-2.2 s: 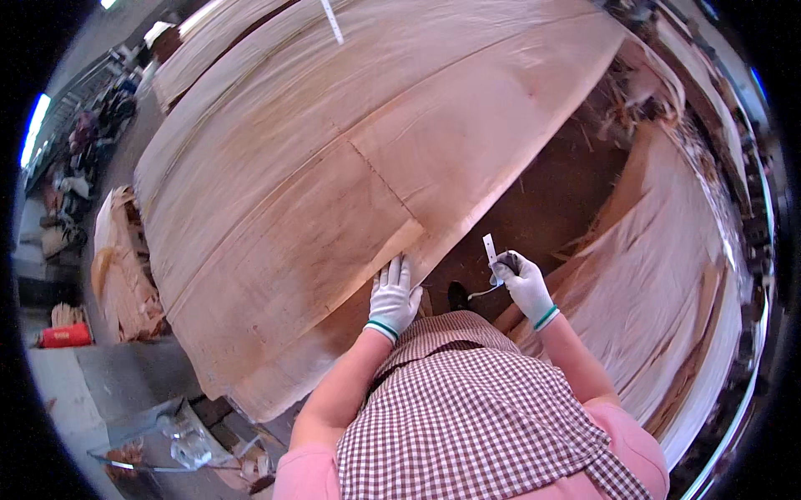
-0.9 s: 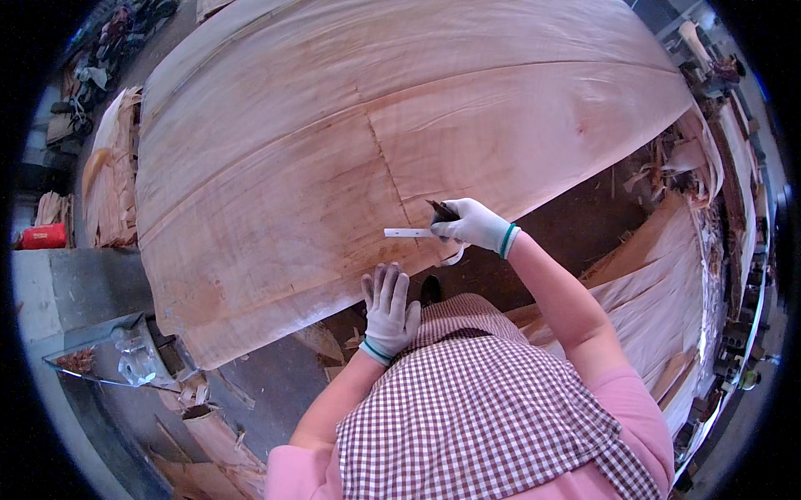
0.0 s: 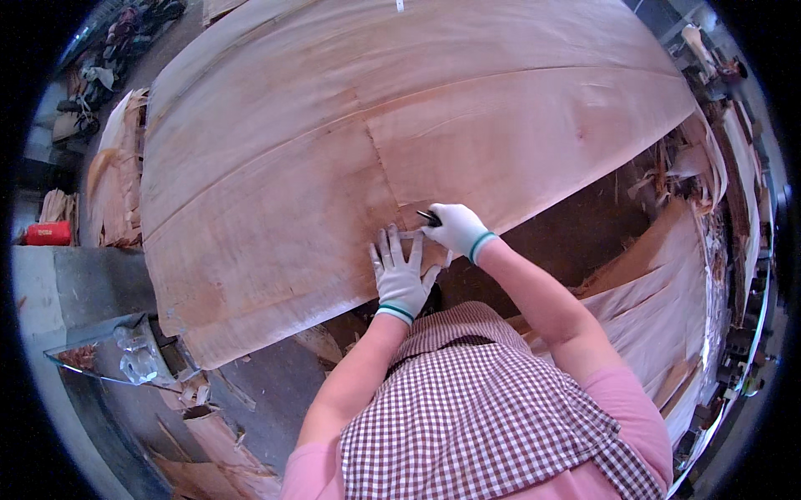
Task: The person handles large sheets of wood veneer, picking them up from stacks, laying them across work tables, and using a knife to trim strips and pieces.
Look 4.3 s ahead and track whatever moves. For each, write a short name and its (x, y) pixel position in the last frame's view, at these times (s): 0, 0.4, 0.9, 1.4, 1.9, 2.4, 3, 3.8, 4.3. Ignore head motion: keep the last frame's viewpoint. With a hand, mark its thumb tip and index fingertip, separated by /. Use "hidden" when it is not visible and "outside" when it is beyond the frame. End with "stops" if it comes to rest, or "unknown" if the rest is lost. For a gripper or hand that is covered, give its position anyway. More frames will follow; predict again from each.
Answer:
small black knife: (429, 217) (455, 208) (453, 202) (434, 189) (420, 157) (384, 88) (395, 254) (238, 285) (238, 300)
white tape strip: (411, 234) (424, 217) (421, 210) (403, 187) (390, 154) (368, 97) (365, 245) (210, 282) (207, 289)
left hand: (433, 267)/(414, 232) (421, 251)/(396, 217) (418, 225)/(401, 191) (399, 188)/(384, 158) (384, 156)/(372, 131) (370, 114)/(360, 93) (295, 197)/(307, 198) (207, 400)/(211, 394) (156, 332)/(159, 326)
right hand: (429, 228)/(435, 222) (441, 224)/(442, 228) (438, 215)/(443, 219) (423, 187)/(427, 192) (406, 159)/(410, 163) (371, 100)/(380, 101) (383, 264)/(382, 264) (230, 284)/(234, 286) (230, 297)/(233, 300)

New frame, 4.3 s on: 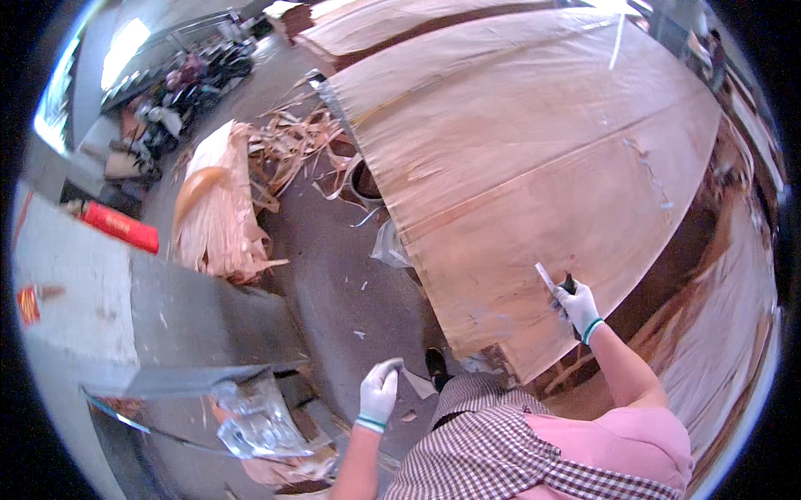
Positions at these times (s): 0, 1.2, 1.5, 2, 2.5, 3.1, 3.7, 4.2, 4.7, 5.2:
small black knife: (569, 287) (451, 203) (430, 198) (407, 316) (399, 400) (391, 401) (304, 251) (306, 214) (352, 191) (320, 141)
white tape strip: (546, 278) (440, 202) (432, 189) (432, 179) (432, 179) (432, 179) (432, 179) (432, 179) hidden hidden
long bamboo stick: (451, 75) (451, 75) (486, 74) (517, 193) (488, 324) (602, 305) (450, 233) (399, 237) (415, 228) (377, 181)
taped wood veneer sheet: (538, 175) (538, 175) (538, 175) (538, 175) (552, 121) (545, 84) (408, 24) (426, 32) (454, 52) (421, 31)
left hand: (395, 375)/(401, 365) (393, 144)/(400, 127) (369, 128)/(370, 116) (378, 310)/(395, 306) (446, 287)/(468, 283) (467, 107)/(491, 110) (428, 75)/(453, 74) (387, 174)/(409, 181) (369, 175)/(406, 141) (356, 113)/(366, 119)
right hand: (555, 289)/(555, 293) (442, 200)/(450, 207) (423, 198)/(425, 205) (391, 307)/(402, 299) (388, 374)/(392, 372) (385, 380)/(388, 381) (297, 235)/(302, 238) (306, 197)/(306, 200) (344, 179)/(346, 182) (313, 134)/(317, 133)

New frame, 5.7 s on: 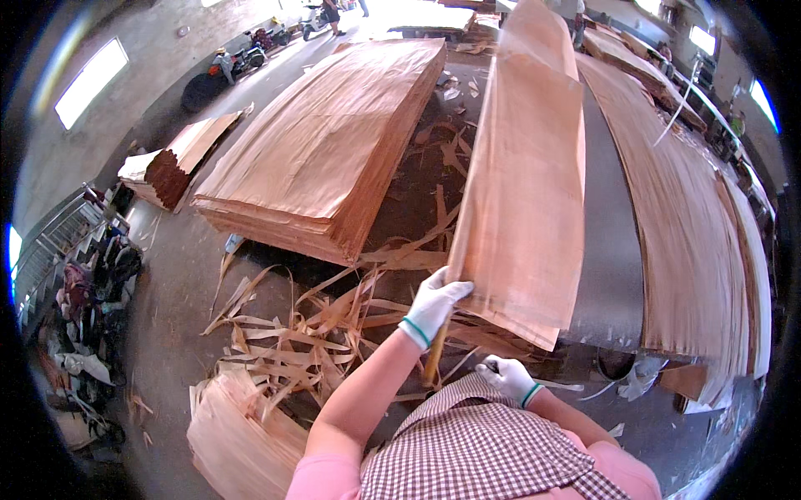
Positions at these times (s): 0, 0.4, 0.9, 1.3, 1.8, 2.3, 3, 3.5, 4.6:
small black knife: hidden hidden hidden hidden hidden hidden hidden (332, 224) (316, 212)
long bamboo stick: (433, 356) (276, 276) (191, 230) (169, 223) (187, 209) (209, 204) (208, 211) (209, 204) (196, 210)
taped wood veneer sheet: (526, 181) (403, 152) (321, 122) (270, 125) (274, 118) (287, 120) (293, 128) (287, 128) (294, 151)
left hand: (467, 285)/(467, 276) (298, 236)/(303, 226) (207, 202)/(212, 194) (189, 198)/(192, 193) (205, 187)/(207, 181) (228, 186)/(230, 181) (228, 194)/(229, 189) (228, 187)/(230, 183) (209, 194)/(209, 197)
right hand: (480, 372)/(485, 371) (447, 339)/(445, 354) (416, 266)/(409, 265) (362, 242)/(360, 245) (322, 210)/(321, 213) (313, 214)/(313, 216) (328, 232)/(326, 236) (329, 218)/(337, 219) (314, 209)/(320, 208)

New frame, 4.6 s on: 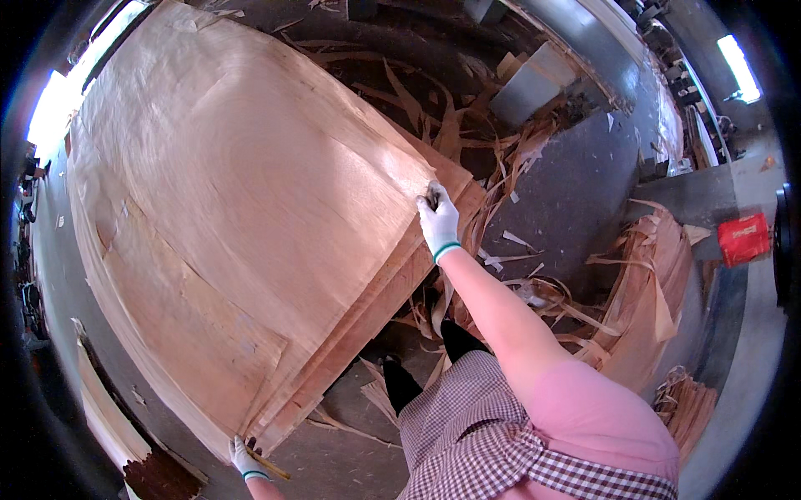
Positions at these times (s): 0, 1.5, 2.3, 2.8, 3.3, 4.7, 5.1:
small black knife: (433, 199) (447, 226) (412, 317) (396, 333) (440, 335) hidden hidden
long bamboo stick: (270, 466) (294, 469) (282, 454) (154, 342) (184, 301) (487, 234) (428, 194)
taped wood veneer sheet: (238, 206) (249, 279) (196, 278) (205, 183) stops
left hand: (233, 436)/(232, 435) (255, 435)/(254, 435) (220, 461)/(208, 463) (298, 425)/(291, 430) (510, 387)/(503, 376) (580, 363)/(577, 354) (479, 361)/(481, 352)
right hand: (421, 201)/(427, 190) (446, 210)/(444, 213) (408, 318)/(407, 320) (391, 342)/(391, 346) (440, 353)/(439, 336) (599, 354)/(594, 345) (607, 381)/(604, 373)

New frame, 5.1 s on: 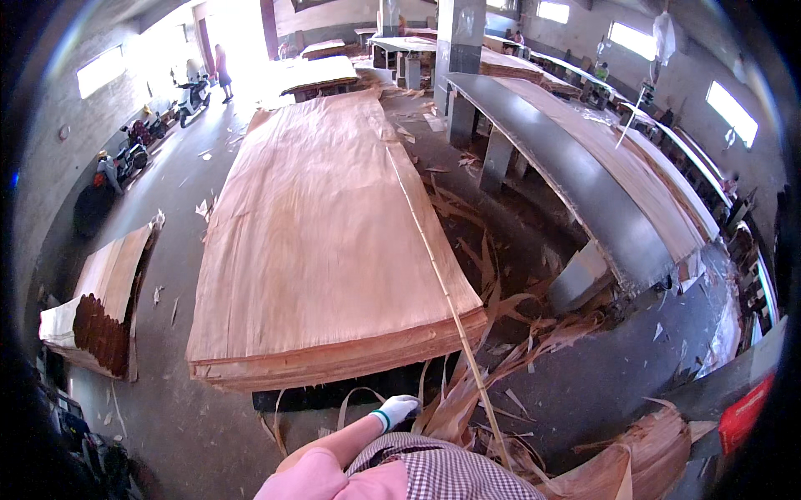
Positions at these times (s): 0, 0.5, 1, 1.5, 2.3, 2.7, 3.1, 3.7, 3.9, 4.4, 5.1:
small black knife: hidden hidden (556, 376) (643, 407) (688, 325) (695, 291) (704, 299) (701, 271) (696, 259) (688, 259) (704, 232)
long bamboo stick: (438, 275) (486, 237) (510, 234) (633, 287) (688, 234) (683, 240) (676, 230) (674, 210) (675, 199) (690, 254) (707, 239)
plain wood veneer sheet: (607, 150) (607, 150) (607, 150) (607, 150) (607, 150) (607, 150) (607, 150) (666, 208) (672, 198) (664, 193) (690, 203)
left hand: (417, 402)/(424, 402) (423, 389)/(429, 389) (533, 370)/(538, 378) (570, 226)/(573, 233) (700, 252)/(699, 255) (752, 243)/(752, 245) (701, 221)/(701, 229) (666, 250)/(662, 252) (674, 242)/(670, 236) (683, 228)/(678, 225) (681, 205)/(677, 206)
right hand: (517, 496)/(518, 491) (515, 387)/(515, 380) (541, 391)/(546, 374) (637, 407)/(645, 404) (686, 321)/(685, 326) (694, 290)/(689, 292) (702, 297)/(697, 297) (698, 273)/(696, 271) (694, 260)/(692, 260) (689, 260)/(686, 261) (706, 231)/(705, 236)

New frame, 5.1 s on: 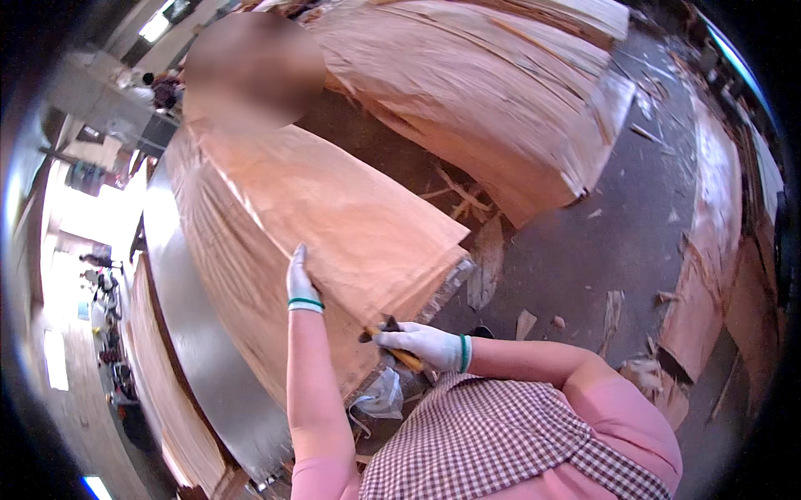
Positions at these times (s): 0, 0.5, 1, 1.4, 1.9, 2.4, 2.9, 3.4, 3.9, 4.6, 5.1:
small black knife: (386, 327) (457, 259) (465, 220) (333, 405) (311, 497) (304, 466) (294, 437) (287, 411) (278, 425) (267, 443) (272, 417)
long bamboo stick: (400, 354) (372, 292) (390, 323) (288, 445) outside (298, 490) (277, 466) (272, 478) (266, 473) (255, 425) (204, 359)
plain wood veneer sheet: (313, 225) (290, 206) (280, 206) (271, 244) (255, 324) (243, 319) (251, 304) (253, 320) (231, 352) (211, 350) (224, 369)
left hand: (300, 246)/(306, 243) (316, 231)/(316, 229) (284, 229)/(280, 221) (210, 341)/(211, 338) (239, 438)/(233, 428) (241, 435)/(233, 427) (229, 416)/(225, 410) (259, 443)/(242, 431) (204, 453)/(202, 449) (239, 472)/(239, 463) (229, 465)/(230, 461)
right hand: (379, 336)/(382, 352) (449, 273)/(458, 238) (455, 217)/(447, 208) (327, 390)/(290, 387) (309, 491)/(291, 488) (303, 467)/(295, 462) (282, 468)/(280, 456) (283, 418)/(290, 409) (253, 469)/(242, 452) (265, 449)/(266, 441) (270, 418)/(273, 416)

